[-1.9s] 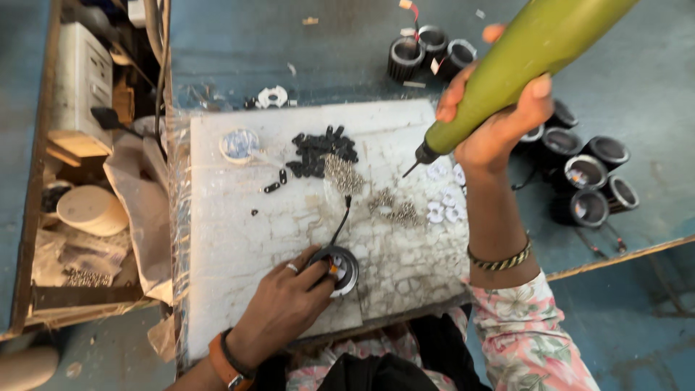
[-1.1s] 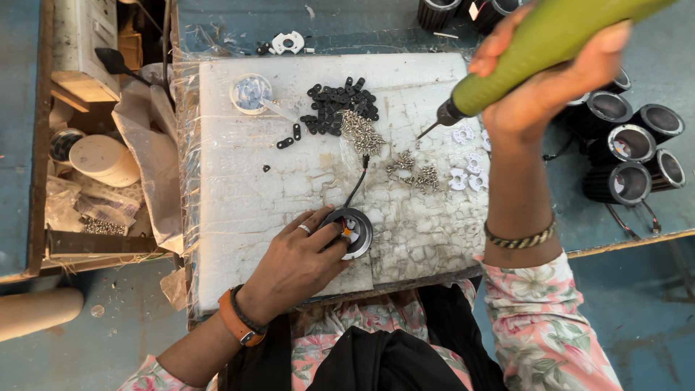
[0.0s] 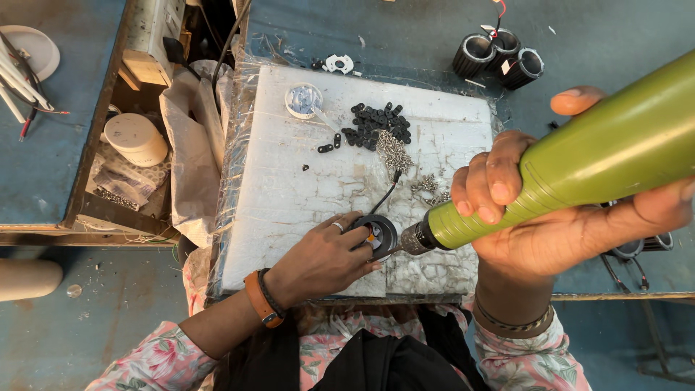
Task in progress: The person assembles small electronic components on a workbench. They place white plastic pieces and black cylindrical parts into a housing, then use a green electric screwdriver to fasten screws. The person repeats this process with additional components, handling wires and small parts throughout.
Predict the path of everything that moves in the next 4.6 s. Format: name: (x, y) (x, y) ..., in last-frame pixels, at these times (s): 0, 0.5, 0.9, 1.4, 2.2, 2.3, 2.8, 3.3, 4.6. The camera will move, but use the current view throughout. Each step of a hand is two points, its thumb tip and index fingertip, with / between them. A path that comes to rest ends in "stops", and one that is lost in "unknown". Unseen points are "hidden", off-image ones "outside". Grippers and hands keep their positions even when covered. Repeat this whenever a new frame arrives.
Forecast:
green electric screwdriver: (576, 163) (578, 170) (579, 175) (579, 177) (561, 193) (561, 189) (665, 152) (637, 125) (653, 137)
left hand: (375, 270)/(360, 255) (377, 264)/(357, 258) (379, 267)/(355, 258) (369, 271)/(358, 256) (372, 268)/(360, 254) (372, 268)/(360, 254) (366, 271)/(358, 255) (360, 269)/(359, 255) (357, 271)/(357, 257)
right hand: outside/(557, 131) outside/(559, 138) outside/(563, 144) (657, 217)/(544, 144) (579, 253)/(496, 149) (577, 248)/(494, 149) outside/(655, 90) (641, 167)/(594, 95) (661, 172)/(608, 110)

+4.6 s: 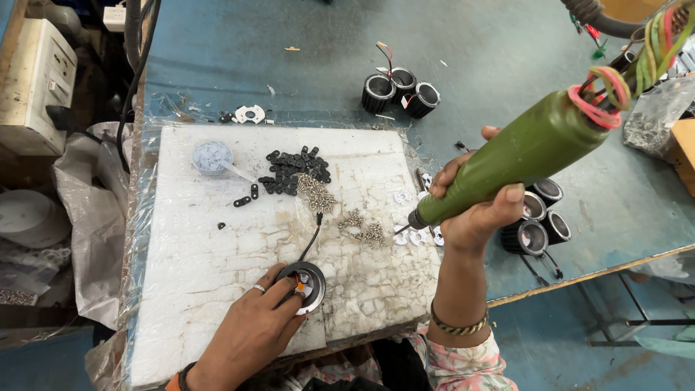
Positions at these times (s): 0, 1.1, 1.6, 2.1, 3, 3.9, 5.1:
green electric screwdriver: (516, 157) (487, 217) (456, 222) (456, 225) (511, 220) (498, 218) (458, 241)
left hand: (298, 321)/(297, 306) (316, 328)/(300, 306) (307, 321)/(297, 309) (313, 319)/(299, 309) (321, 325)/(315, 268) (282, 323)/(288, 312) (281, 331)/(286, 316)
right hand: (525, 189)/(482, 136) (604, 242)/(475, 183) (578, 238)/(448, 184) (580, 248)/(448, 187) (619, 222)/(543, 182) (605, 236)/(497, 185) (518, 281)/(417, 215)

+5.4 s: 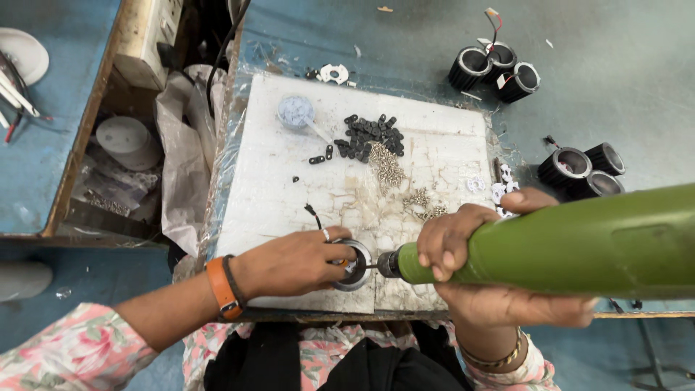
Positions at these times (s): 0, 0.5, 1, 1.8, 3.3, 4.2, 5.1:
green electric screwdriver: (565, 248) (571, 266) (569, 275) (555, 294) (534, 198) (558, 168) hidden
black finned cylindrical housing with wire: (347, 265) (350, 264) (348, 262) (348, 262) (346, 266) (345, 265) (363, 286)
left hand: (329, 288)/(339, 277) (326, 276)/(337, 272) (327, 281)/(333, 274) (330, 290)/(339, 276) (353, 290)/(346, 231) (350, 290)/(343, 235) (343, 314)/(368, 262)
right hand: (613, 309)/(507, 217) (620, 332)/(513, 230) (617, 353)/(510, 241) (583, 366)/(477, 252) (594, 271)/(473, 182) (662, 219)/(544, 138) (360, 282)/(359, 236)

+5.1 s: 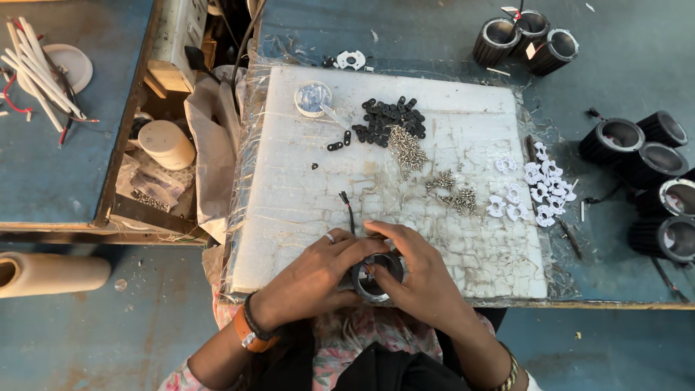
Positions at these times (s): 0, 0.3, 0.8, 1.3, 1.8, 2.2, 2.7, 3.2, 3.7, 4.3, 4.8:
black finned cylindrical housing with wire: (377, 275) (379, 267) (375, 268) (373, 267) (374, 267) (375, 275) (395, 301) (392, 300) (396, 309) (370, 290) (357, 269)
left hand: (359, 303)/(380, 251) (353, 292)/(368, 268) (351, 294)/(355, 273) (372, 305)/(357, 271) (365, 304)/(358, 260) (360, 300)/(367, 260) (380, 300)/(390, 281) (366, 304)/(379, 284) (369, 314)/(379, 298) (342, 311)/(338, 289) (339, 286)/(339, 267)
right hand: (374, 271)/(370, 224) (377, 263)/(372, 218) (377, 255)/(363, 214) (379, 255)/(362, 224) (380, 282)/(385, 235) (374, 312)/(393, 245) (400, 248)/(385, 259) (390, 246)/(383, 260) (382, 248)/(375, 264) (382, 249)/(369, 249) (356, 295)/(363, 262)

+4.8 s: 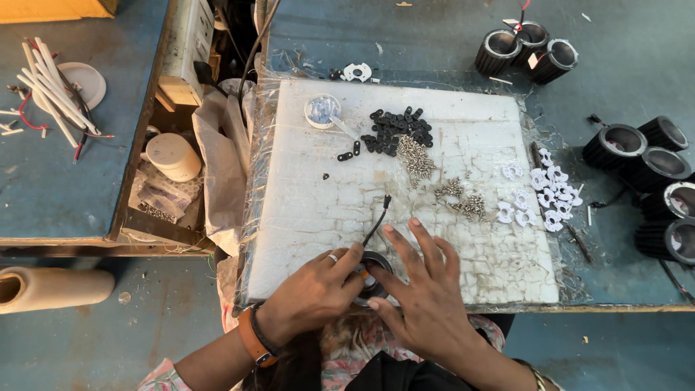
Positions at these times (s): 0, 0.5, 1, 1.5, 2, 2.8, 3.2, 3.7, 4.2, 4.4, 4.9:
black finned cylindrical housing with wire: (369, 277) (371, 277) (371, 270) (404, 298) (360, 261) (341, 265) (342, 264) (343, 263) (344, 266) (346, 268) (344, 271)
left hand: (352, 294)/(351, 275) (361, 299)/(357, 276) (358, 296)/(358, 272) (376, 299)/(381, 289) (364, 286)/(360, 237) (349, 290)/(335, 242) (351, 293)/(351, 264) (352, 290)/(352, 270) (353, 296)/(353, 276) (354, 299)/(357, 277) (352, 303)/(356, 285)
right hand: (371, 303)/(375, 271) (371, 309)/(383, 258) (380, 303)/(382, 271) (432, 256)/(404, 254) (391, 245)/(396, 244) (353, 300)/(359, 293) (355, 314)/(357, 306) (418, 247)/(404, 250) (369, 137)/(370, 129) (366, 137)/(364, 129) (379, 163)/(377, 162)

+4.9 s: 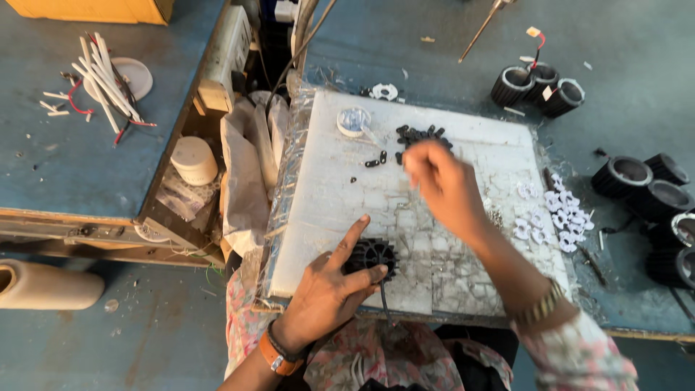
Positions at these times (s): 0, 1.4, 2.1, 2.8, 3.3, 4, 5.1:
green electric screwdriver: (497, 7) (497, 7) outside (687, 185) (662, 185) (576, 173) (580, 174)
left hand: (377, 293)/(384, 273) (376, 269)/(377, 264) (367, 264)/(366, 256) (379, 267)/(378, 258) (387, 278)/(380, 259) (387, 285)/(379, 261) (377, 271)/(375, 262)
right hand: (411, 165)/(408, 165) (413, 262)/(396, 256) outside/(539, 10) outside/(629, 173) outside/(599, 187) outside/(609, 125) outside/(590, 143)

